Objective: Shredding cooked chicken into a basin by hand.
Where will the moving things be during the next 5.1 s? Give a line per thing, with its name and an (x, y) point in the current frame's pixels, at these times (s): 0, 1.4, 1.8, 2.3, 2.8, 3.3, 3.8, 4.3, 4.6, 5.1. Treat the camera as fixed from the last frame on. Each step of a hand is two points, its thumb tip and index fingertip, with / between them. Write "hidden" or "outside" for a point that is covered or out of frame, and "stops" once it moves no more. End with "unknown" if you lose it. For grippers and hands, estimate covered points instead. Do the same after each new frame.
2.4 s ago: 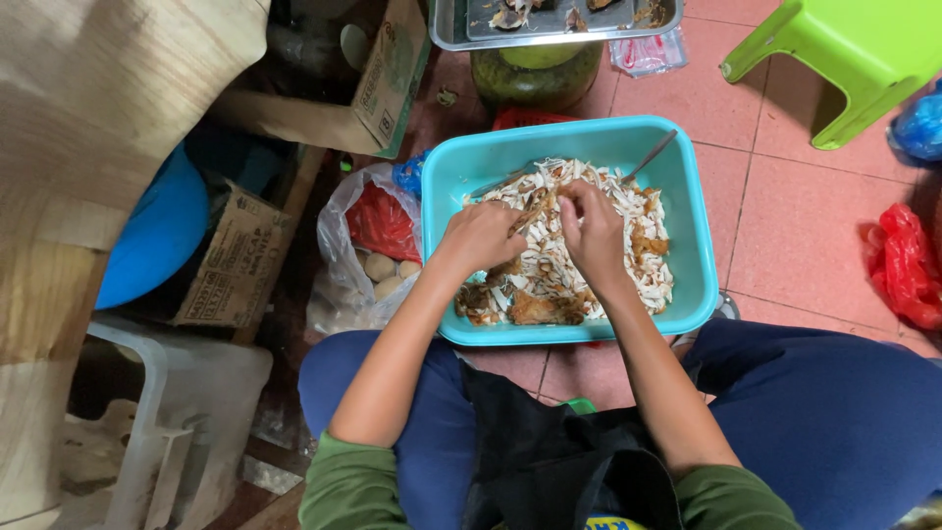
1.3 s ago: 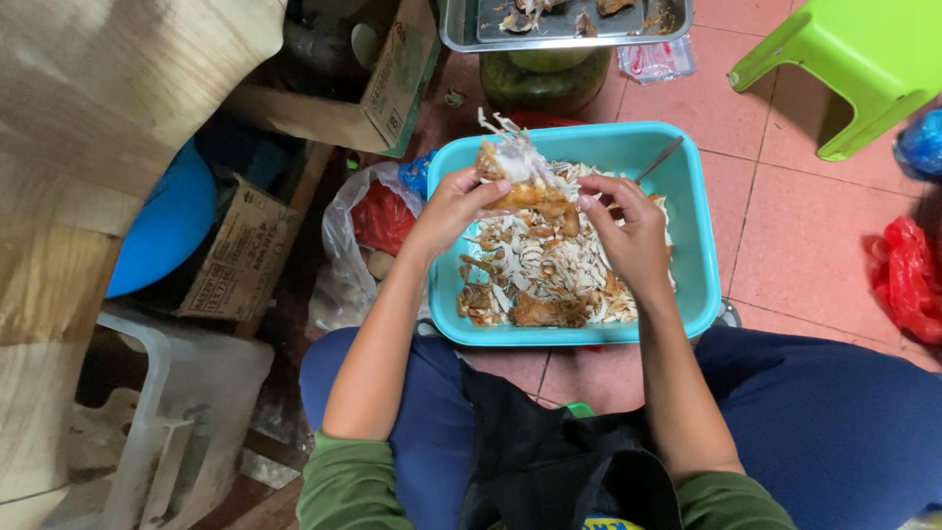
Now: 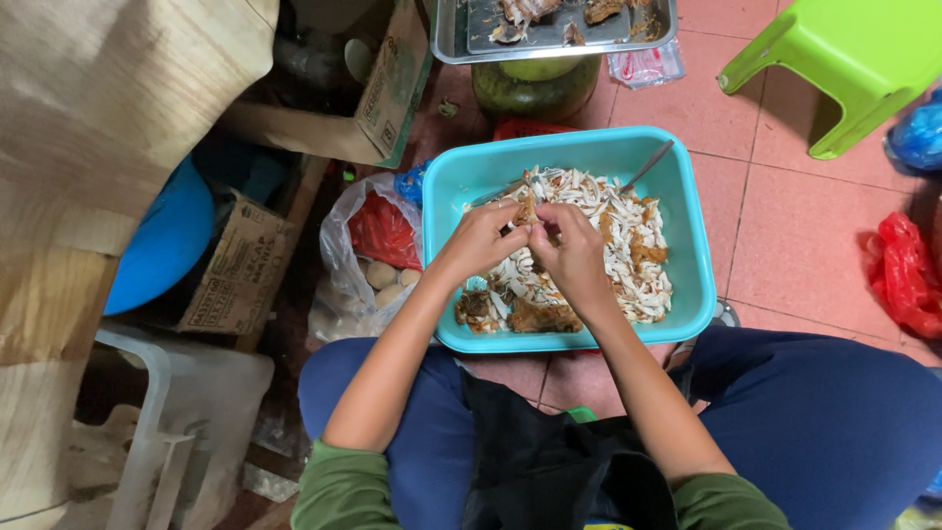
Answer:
cooked chicken piece with browned skin: (527, 212) (520, 221) (527, 230) (526, 197) (516, 204) (506, 204) (517, 195) (522, 214) (504, 181) (523, 184)
left hand: (530, 231)/(513, 235) (511, 215)/(510, 223) (522, 223)/(514, 230) (525, 207)/(525, 213) (516, 212)/(518, 219) (517, 207)/(519, 218) (486, 186)/(491, 191) (511, 200)/(514, 205) (475, 178)/(480, 180) (515, 188)/(514, 192)
right hand: (537, 224)/(537, 213) (534, 227)/(533, 210) (537, 223)/(535, 216) (518, 236)/(530, 215) (519, 242)/(522, 231) (525, 240)/(520, 238) (534, 232)/(536, 228) (524, 238)/(526, 230) (541, 249)/(538, 239) (541, 218)/(551, 184)

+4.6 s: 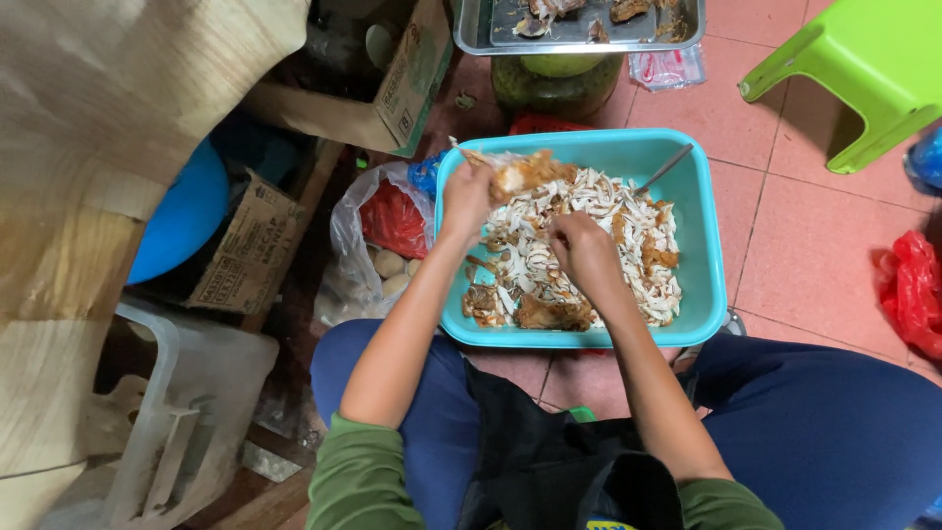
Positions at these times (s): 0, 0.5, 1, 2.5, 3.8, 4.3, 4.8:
cooked chicken piece with browned skin: (520, 172) (541, 175) (548, 185) (538, 200) (556, 177) (561, 203) (537, 217)
left hand: (491, 167)/(496, 169) (533, 179)/(531, 182) (541, 194)/(544, 192) (533, 200)/(530, 208) (546, 199)/(537, 179) (544, 196)/(522, 150) (533, 221)/(539, 186)
right hand: (553, 242)/(550, 232) (556, 210)/(569, 176) (542, 226)/(552, 214) (535, 235)/(534, 231) (581, 207)/(567, 215) (586, 210)/(581, 220) (594, 204)/(576, 201)

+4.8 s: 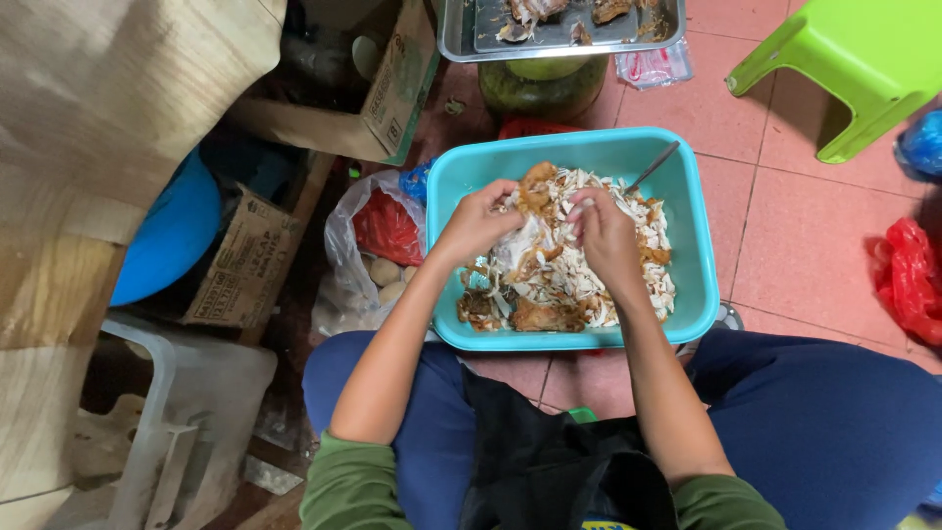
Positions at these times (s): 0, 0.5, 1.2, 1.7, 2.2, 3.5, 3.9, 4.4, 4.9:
cooked chicken piece with browned skin: (527, 221) (542, 228) (546, 231) (546, 230) (547, 242) (516, 185) (490, 177) (539, 240) (543, 224)
left hand: (524, 225)/(528, 190) (545, 236)/(546, 195) (557, 243)/(547, 202) (546, 221)/(536, 188) (546, 237)/(536, 209) (479, 173)/(465, 173) (466, 161)/(457, 157) (537, 225)/(530, 201) (521, 193)/(526, 196)
right hand: (583, 206)/(565, 203) (551, 220)/(567, 195) (552, 222)/(564, 212) (588, 213)/(587, 207) (579, 217)/(582, 184) (678, 188)/(664, 205) (570, 242)/(573, 226) (562, 234)/(558, 201) (545, 231)/(550, 211)

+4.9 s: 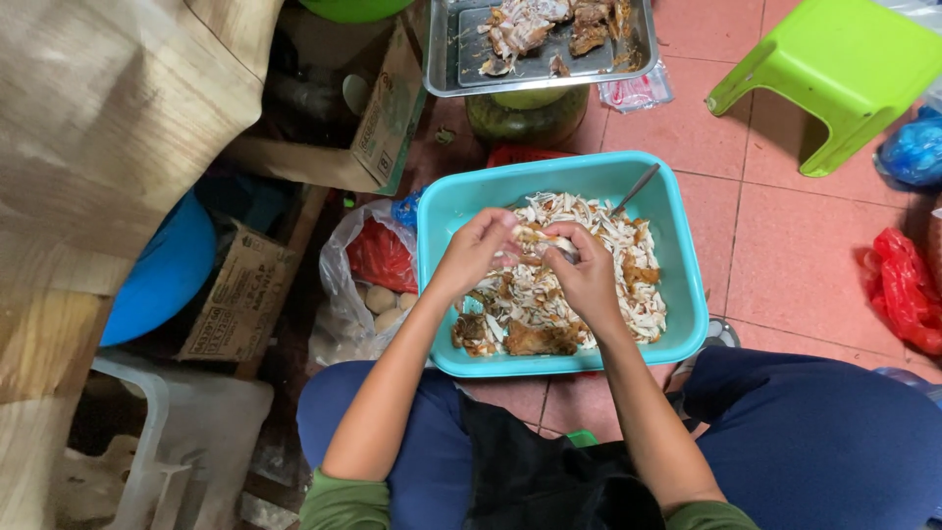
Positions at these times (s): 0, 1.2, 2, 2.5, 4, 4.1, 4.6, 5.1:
cooked chicken piece with browned skin: (533, 246) (508, 265) (518, 267) (521, 272) (544, 274) (547, 272) (540, 271) (539, 271)
left hand: (510, 216)/(515, 218) (513, 241)/(507, 239) (528, 245)/(522, 243) (528, 255)/(524, 250) (539, 263)/(536, 246) stops
right hand: (536, 252)/(540, 232) (517, 265)/(508, 256) (532, 256)/(525, 252) (533, 261)/(526, 260) (575, 246)/(569, 256) (579, 244)/(565, 253) (548, 266)/(547, 256) (544, 277)/(542, 262)

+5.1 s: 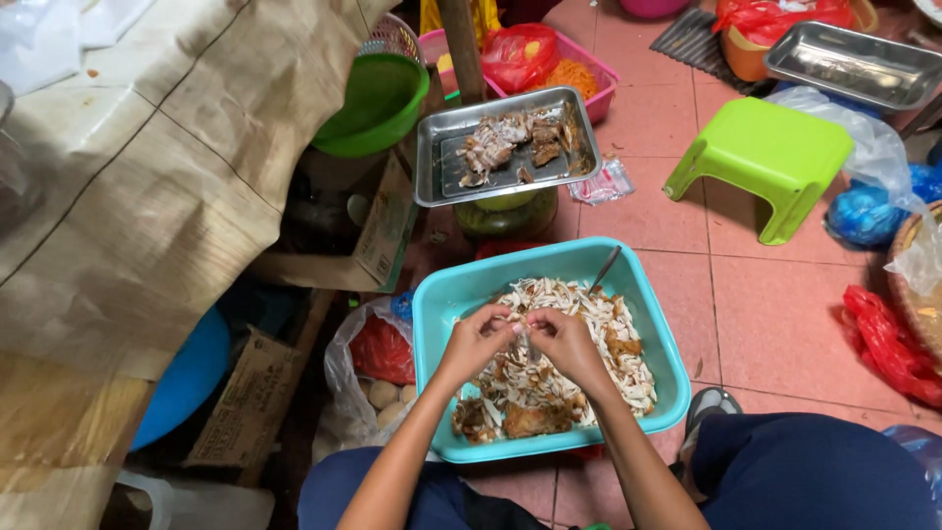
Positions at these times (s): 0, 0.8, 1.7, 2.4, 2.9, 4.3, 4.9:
cooked chicken piece with browned skin: (520, 334) (506, 334) (486, 234) (538, 266) (539, 272) (518, 284) (496, 251)
left hand: (517, 331)/(509, 314) (506, 333)/(503, 328) (480, 272)/(469, 265) (511, 293)/(501, 277) (520, 294)/(519, 276) (509, 297)/(511, 283) (486, 280)/(480, 262)
right hand: (525, 339)/(522, 325) (516, 339)/(511, 331) (566, 290)/(562, 296) (516, 299)/(533, 281) (520, 302)/(530, 299) (514, 307)/(507, 321) (558, 280)/(544, 297)

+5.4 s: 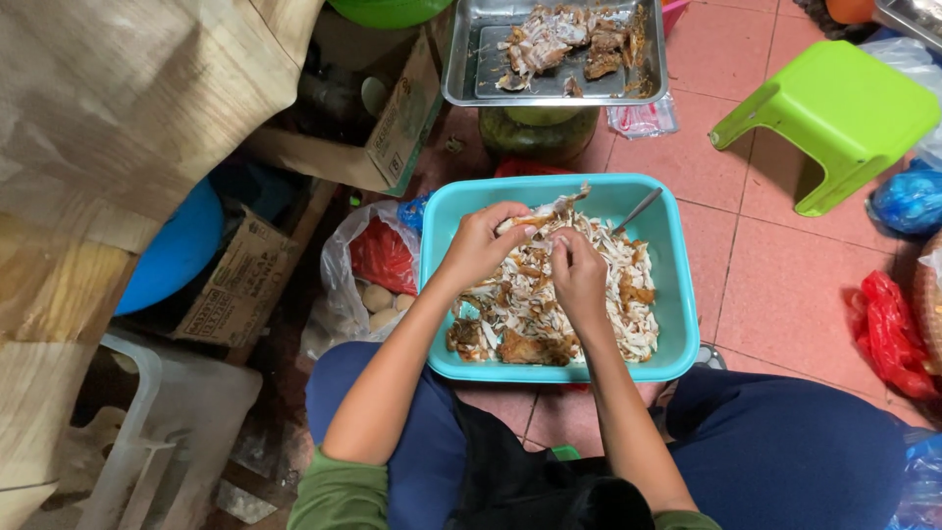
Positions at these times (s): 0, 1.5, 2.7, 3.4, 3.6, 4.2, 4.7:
cooked chicken piece with browned skin: (542, 213) (540, 244) (520, 252) (562, 227) (573, 239) (566, 240) (540, 238)
left hand: (533, 230)/(530, 213) (534, 268)/(532, 263) (520, 271)/(528, 262) (532, 238)/(549, 221) (547, 242)/(551, 239) (538, 257)/(546, 249) (528, 257)/(535, 242)
right hand: (558, 241)/(552, 237) (536, 252)/(550, 233) (589, 241)/(588, 223) (549, 243)/(575, 217) (567, 235)/(583, 223) (578, 248)/(585, 206) (578, 238)/(568, 222)

